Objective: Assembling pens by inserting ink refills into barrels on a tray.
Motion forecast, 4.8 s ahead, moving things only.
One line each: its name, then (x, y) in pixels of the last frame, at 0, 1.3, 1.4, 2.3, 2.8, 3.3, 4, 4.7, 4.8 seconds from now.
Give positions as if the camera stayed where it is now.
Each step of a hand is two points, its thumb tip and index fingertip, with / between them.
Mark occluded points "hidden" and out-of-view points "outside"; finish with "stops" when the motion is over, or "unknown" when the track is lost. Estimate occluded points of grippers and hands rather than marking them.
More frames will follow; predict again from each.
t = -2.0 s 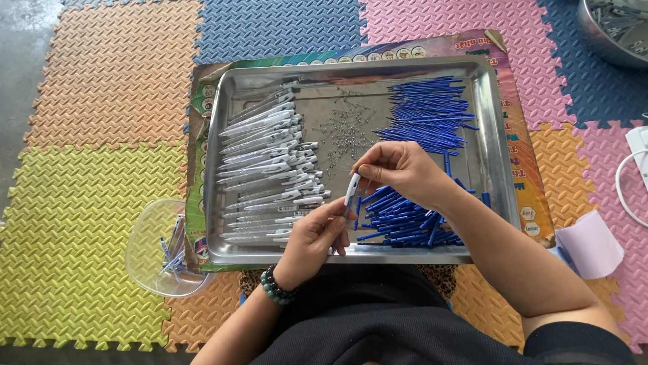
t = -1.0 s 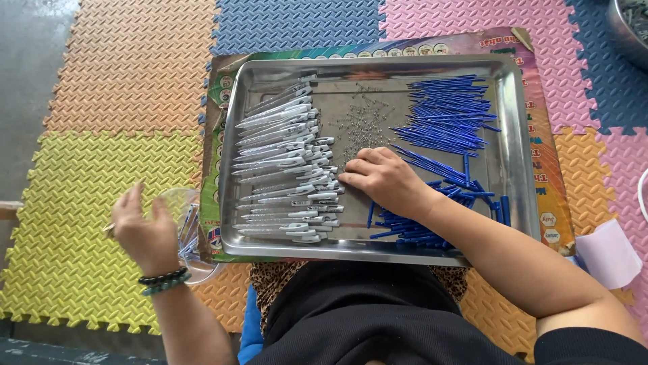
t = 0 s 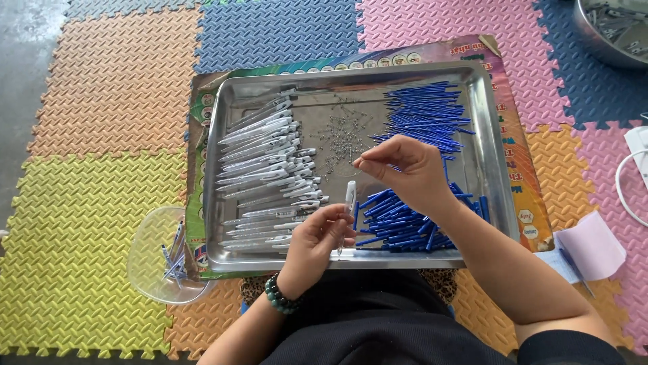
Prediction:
white and clear pen barrel: (346, 213) (343, 211) (343, 211) (352, 208) (330, 209) (342, 212) (342, 212) (348, 210) (348, 210)
thin blue ink refill: hidden (394, 153) (384, 144) (370, 168) hidden hidden hidden hidden hidden
blue pen plunger: (355, 215) (355, 215) (355, 215) (355, 215) (355, 220) (367, 156) (373, 149) (369, 167) (367, 166)
left hand: (342, 223)/(349, 208) (337, 221)/(342, 193) (337, 219)/(342, 192) (339, 222)/(350, 195) (323, 213)/(325, 183) (337, 222)/(344, 192) (336, 222)/(344, 194) (340, 224)/(349, 196) (340, 224)/(349, 196)
right hand: (361, 168)/(362, 159) (403, 153)/(402, 156) (392, 144)/(386, 144) (373, 166)/(354, 172) (357, 225)/(347, 219) (372, 154)/(370, 133) (371, 157)/(368, 139) (369, 177)/(362, 155) (368, 178)/(365, 150)

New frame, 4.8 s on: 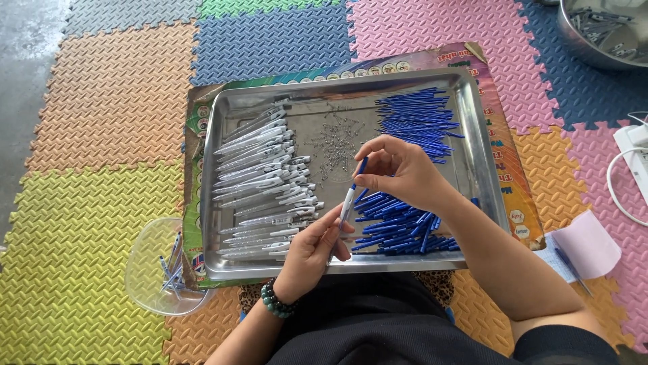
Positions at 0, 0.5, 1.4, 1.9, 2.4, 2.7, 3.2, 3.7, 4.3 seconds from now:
white and clear pen barrel: (342, 216) (341, 215) (340, 217) (341, 217) (272, 213) (117, 223) hidden hidden hidden
white and clear pen barrel: hidden hidden hidden hidden hidden hidden hidden (303, 202) (342, 218)
blue pen plunger: (359, 172) (354, 170) (351, 185) (352, 186) (196, 195) (116, 200) hidden hidden hidden
small metal spring: hidden hidden hidden hidden hidden hidden hidden (341, 179) (345, 192)
left hand: (335, 230)/(343, 202) (332, 227)/(340, 200) (333, 227)/(341, 201) (334, 227)/(342, 203) (285, 237)/(276, 204) (116, 241)/(111, 225) (261, 227)/(262, 213) (305, 228)/(300, 200) (338, 236)/(341, 213)
right hand: (361, 184)/(357, 156) (355, 183)/(349, 156) (354, 180)/(353, 182) (353, 183)/(352, 185) (366, 158)/(360, 150) (357, 171)/(345, 166) (355, 166)/(353, 165) (349, 177)/(347, 170) (349, 192)/(350, 183)

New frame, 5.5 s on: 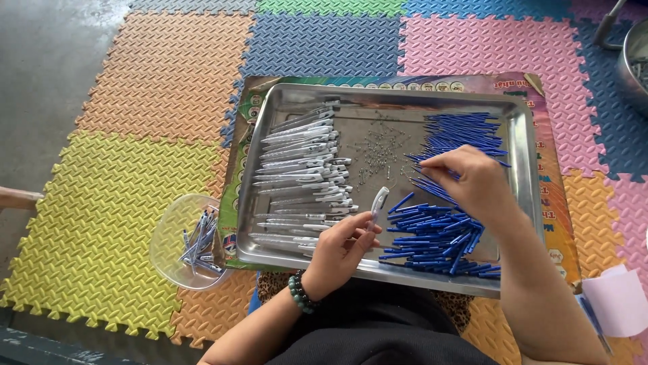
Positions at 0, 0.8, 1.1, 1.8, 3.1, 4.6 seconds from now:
thin blue ink refill: hidden (431, 183) (422, 160) hidden hidden hidden
blue pen plunger: (401, 203) (401, 203) (401, 203) (401, 203) (404, 180) (392, 185)
right hand: (430, 171)/(425, 166) (434, 188)/(444, 189) (430, 164)/(421, 158) (406, 179)/(392, 175) (415, 173)/(416, 163) (403, 178)/(396, 172)

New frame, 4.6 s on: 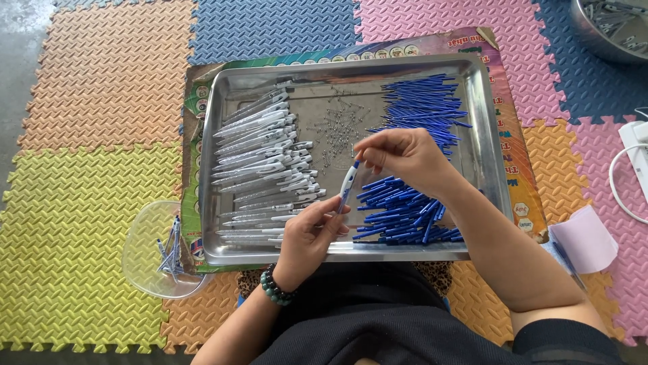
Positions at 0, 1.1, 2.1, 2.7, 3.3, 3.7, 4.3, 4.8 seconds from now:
white and clear pen barrel: hidden hidden (336, 201) (343, 205) (348, 211) (346, 214) (342, 209) (342, 211)
thin blue ink refill: hidden hidden hidden hidden hidden hidden (395, 146) (393, 125)
small metal spring: hidden (372, 142) (356, 149) (352, 160) (348, 173) (350, 176) hidden hidden
left hand: (339, 218)/(341, 194) (262, 232)/(267, 223) (337, 199)/(336, 174) (346, 196)/(355, 177) (348, 207)/(354, 187) (350, 209)/(355, 187) (346, 212)/(344, 178) (348, 214)/(341, 180)
right hand: (366, 156)/(358, 151) (376, 144)/(365, 135) (372, 161)/(359, 144) (363, 179)/(343, 152) (356, 173)/(351, 158) (358, 179)/(353, 167) (401, 150)/(405, 144) (404, 128)/(397, 124)

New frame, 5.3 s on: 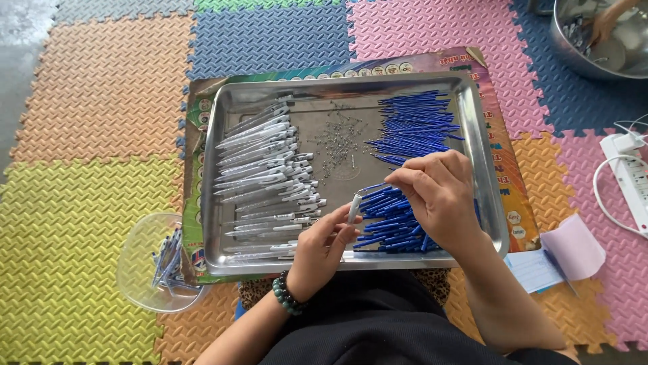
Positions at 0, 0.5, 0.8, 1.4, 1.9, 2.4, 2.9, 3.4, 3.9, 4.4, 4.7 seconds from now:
white and clear pen barrel: (350, 219) (356, 217) (350, 212) (344, 209) (339, 203) (355, 209) (355, 209) (350, 210) (350, 206) (348, 206) hidden
blue pen plunger: hidden hidden hidden (403, 181) (421, 166) (389, 174) (371, 178) (361, 174) (359, 177) (358, 176) hidden
left hand: (353, 228)/(353, 200) (356, 231)/(358, 208) (348, 220)/(353, 199) (343, 215)/(344, 190) (335, 208)/(336, 182) (354, 222)/(356, 192) (353, 221)/(357, 195) (349, 216)/(353, 194) (346, 216)/(350, 193) (345, 215)/(349, 193) (279, 206)/(284, 188)
right hand: (393, 180)/(389, 178) (390, 174)/(385, 175) (370, 186)/(348, 189) (400, 182)/(405, 181) (413, 171)/(419, 161) (401, 158)/(397, 150) (373, 164)/(372, 154) (367, 169)/(360, 163) (365, 175)/(358, 172) (365, 177)/(359, 174) (403, 141)/(402, 135)

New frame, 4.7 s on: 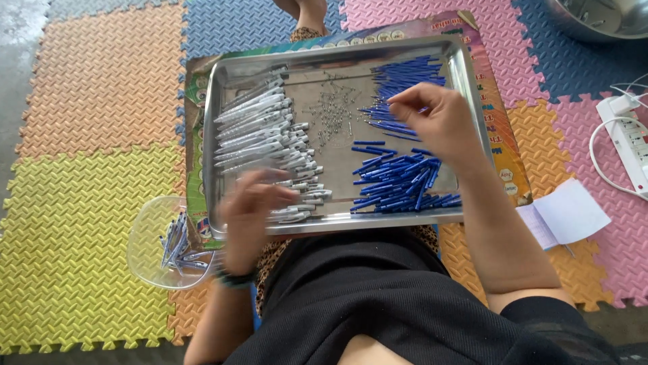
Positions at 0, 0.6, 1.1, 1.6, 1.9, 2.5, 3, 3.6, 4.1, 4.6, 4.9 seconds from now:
white and clear pen barrel: hidden hidden hidden (286, 182) (336, 192) (339, 193) (333, 181) (334, 181) (338, 185) stops
thin blue ink refill: hidden hidden hidden hidden hidden hidden hidden (406, 141) (368, 144) (359, 149) (345, 155)
small metal spring: hidden hidden hidden (355, 151) (349, 170) (340, 179) hidden hidden hidden hidden hidden
left hand: (272, 180)/(276, 162) (134, 207)/(120, 196) (267, 192)/(277, 184) (284, 183)/(285, 169) (336, 195)/(339, 179) (336, 195)/(339, 178) (339, 193)/(335, 173) (339, 191)/(338, 169) (339, 194)/(338, 172) stops
right hand: (392, 111)/(391, 105) (371, 135)/(372, 134) (354, 132)/(361, 129) (363, 147)/(359, 138) (356, 168)/(351, 160) (350, 180)/(342, 176) (399, 133)/(392, 128) (418, 142)/(423, 140) (392, 133)/(387, 131) (371, 128)/(362, 122) (347, 143)/(339, 137)

